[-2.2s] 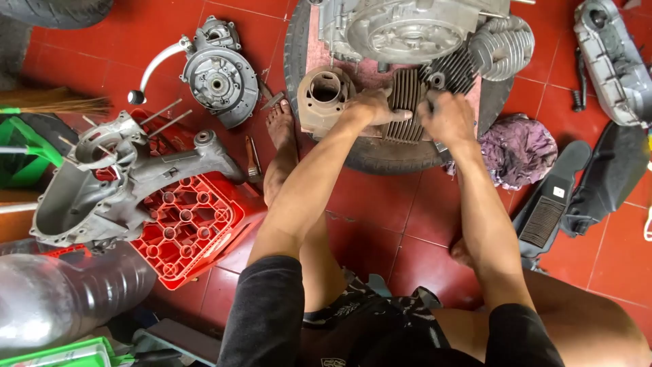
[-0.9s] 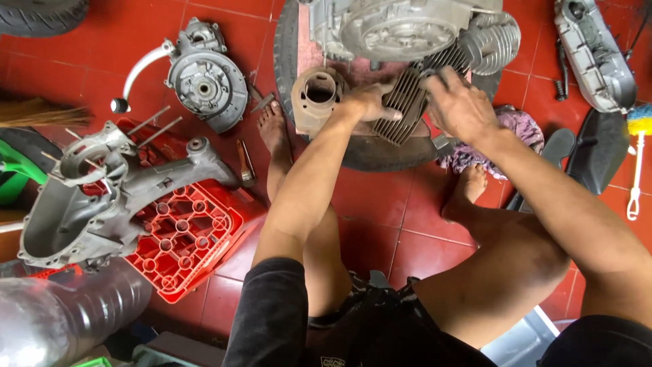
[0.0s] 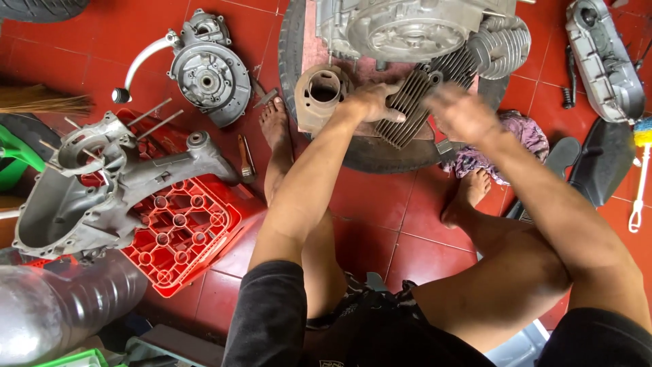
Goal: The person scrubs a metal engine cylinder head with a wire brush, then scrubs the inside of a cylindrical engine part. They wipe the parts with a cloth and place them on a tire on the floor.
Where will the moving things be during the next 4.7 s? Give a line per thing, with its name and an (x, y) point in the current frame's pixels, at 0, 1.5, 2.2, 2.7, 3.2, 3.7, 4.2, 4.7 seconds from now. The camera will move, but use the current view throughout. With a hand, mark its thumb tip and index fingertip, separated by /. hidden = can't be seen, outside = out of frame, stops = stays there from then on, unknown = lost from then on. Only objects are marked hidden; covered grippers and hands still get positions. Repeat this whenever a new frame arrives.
small wire brush: (430, 94) hidden hidden hidden hidden (401, 144) (399, 142) hidden
left hand: (408, 121)/(397, 90) (408, 118)/(400, 89) (409, 119)/(401, 89) (412, 119)/(403, 85) (411, 117)/(400, 86) (414, 109)/(401, 85) stops
right hand: (439, 113)/(430, 101) (448, 106)/(439, 94) (426, 130)/(422, 125) (423, 138)/(413, 131) (408, 150)/(404, 143) (413, 145)/(406, 139) (413, 144)/(407, 139) (419, 133)/(414, 128)

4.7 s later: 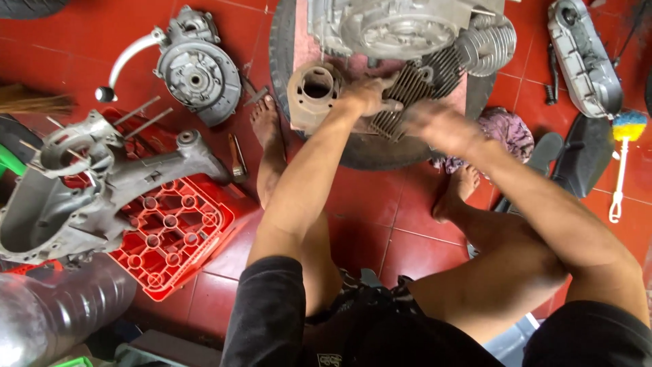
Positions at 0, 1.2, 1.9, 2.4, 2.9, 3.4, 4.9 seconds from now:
small wire brush: hidden (396, 126) (435, 91) (413, 115) (393, 138) hidden hidden
right hand: (414, 129)/(409, 124) (411, 122)/(398, 116) (438, 95)/(438, 94) (420, 119)/(412, 113) (399, 136)/(401, 133) (413, 129)/(406, 125) (402, 136)/(393, 133)

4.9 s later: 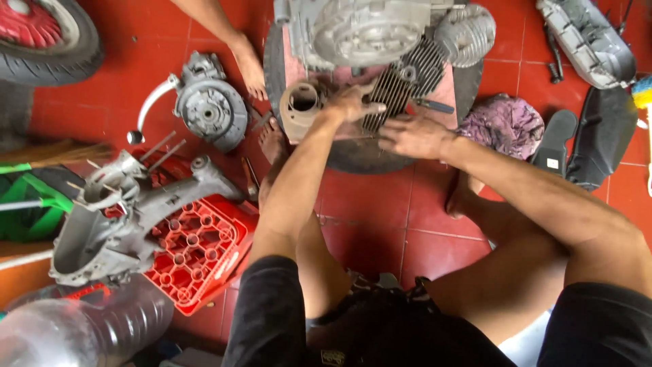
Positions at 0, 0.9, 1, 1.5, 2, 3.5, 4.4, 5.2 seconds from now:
small wire brush: hidden hidden hidden hidden hidden hidden (413, 100) (390, 135)
right hand: (395, 141)/(386, 139) (405, 121)/(394, 119) (406, 123)/(399, 121) (414, 115)/(404, 113) (390, 147)/(388, 148) (413, 120)/(404, 121) (418, 111)/(418, 97) (398, 133)/(396, 132)

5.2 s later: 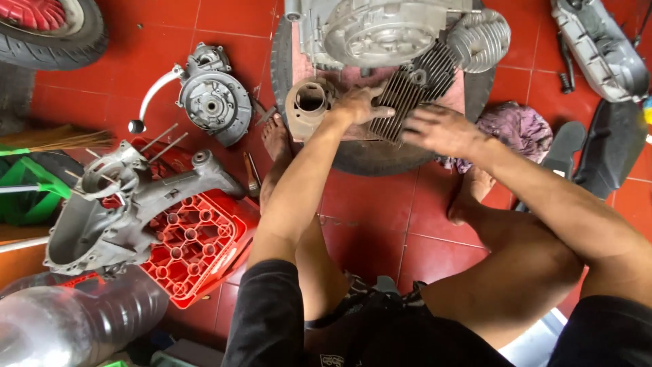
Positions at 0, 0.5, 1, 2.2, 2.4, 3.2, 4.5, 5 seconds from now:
small wire brush: (401, 137) (406, 125) (410, 112) (418, 103) hidden hidden hidden hidden
right hand: (409, 135)/(407, 134) (416, 121)/(418, 115) (415, 122)/(411, 117) (423, 114)/(425, 113) (417, 129)/(407, 126) (405, 153)/(400, 148) (430, 133)/(418, 127) (421, 129)/(420, 123)

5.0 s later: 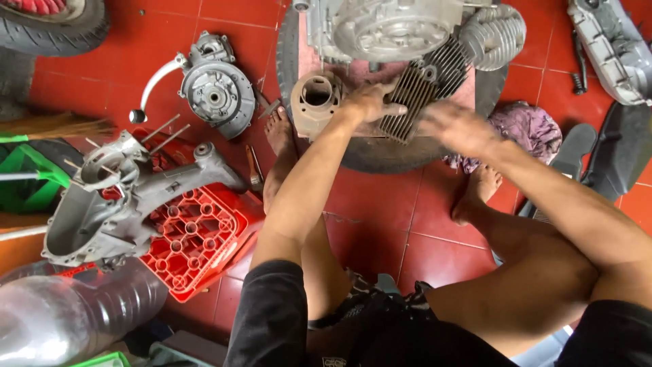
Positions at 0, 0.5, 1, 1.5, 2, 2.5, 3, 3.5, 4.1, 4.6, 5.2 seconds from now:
small wire brush: hidden hidden (399, 135) (420, 88) (404, 121) (408, 122) (395, 140) (405, 127) (411, 100) (416, 89) (408, 100)
right hand: (428, 128)/(427, 122) (418, 154)/(403, 148) (415, 146)/(406, 138) (426, 104)/(423, 99) (418, 126)/(409, 121) (416, 138)/(415, 116) (405, 145)/(402, 135) (423, 126)/(412, 125) (424, 108)/(415, 101) (429, 92)/(423, 92) (419, 104)/(410, 106)

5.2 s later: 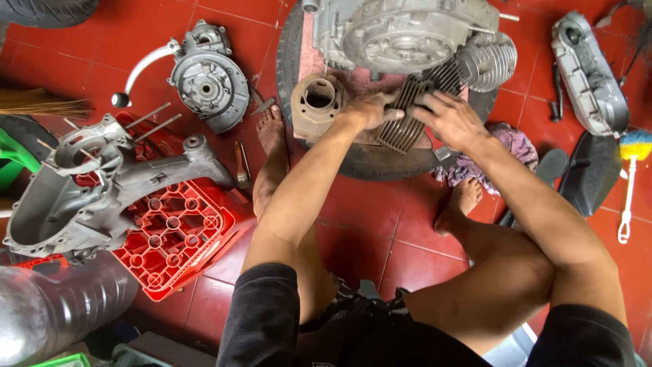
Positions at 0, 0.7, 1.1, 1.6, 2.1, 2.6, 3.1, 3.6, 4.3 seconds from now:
small wire brush: (416, 106) (396, 141) (405, 132) (416, 120) (428, 107) (425, 95) (418, 100) (420, 97) hidden
right hand: (426, 112)/(417, 112) (403, 142)/(405, 141) (415, 135)/(416, 129) (424, 131)/(426, 125) (436, 121)/(431, 109) (438, 110)/(427, 101) (437, 108)/(420, 104) (435, 122)/(422, 103) (426, 123)/(416, 117)

